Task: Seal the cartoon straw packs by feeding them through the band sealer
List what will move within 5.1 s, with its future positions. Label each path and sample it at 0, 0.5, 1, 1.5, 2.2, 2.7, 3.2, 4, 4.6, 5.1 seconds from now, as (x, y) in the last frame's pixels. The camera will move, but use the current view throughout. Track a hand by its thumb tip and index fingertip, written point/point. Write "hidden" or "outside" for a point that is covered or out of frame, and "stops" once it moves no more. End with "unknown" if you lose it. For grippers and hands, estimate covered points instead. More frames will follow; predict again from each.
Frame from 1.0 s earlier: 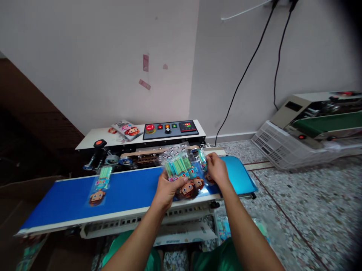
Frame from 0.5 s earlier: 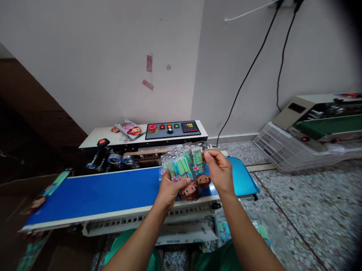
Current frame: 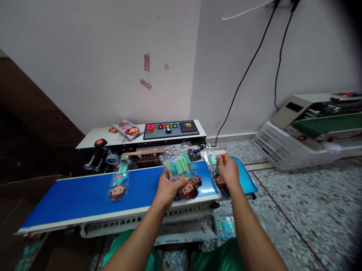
cartoon straw pack: (215, 169) (182, 174) (134, 181) (134, 181) hidden hidden hidden hidden hidden hidden
cartoon straw pack: hidden hidden (216, 166) (196, 170) (127, 179) (127, 179) hidden hidden hidden hidden
cartoon straw pack: hidden hidden hidden hidden (214, 169) (182, 174) (142, 180) (142, 180) hidden hidden
cartoon straw pack: hidden hidden hidden hidden hidden hidden (211, 164) (161, 173) (123, 180) (123, 180)
right hand: (220, 157)/(219, 158) (198, 156)/(193, 156) (223, 154)/(220, 155) (199, 156)/(197, 155) (221, 157)/(220, 156) (194, 159)/(192, 157) (220, 154)/(219, 153) (194, 159)/(189, 159) (217, 158)/(218, 160) (189, 167)/(184, 161)

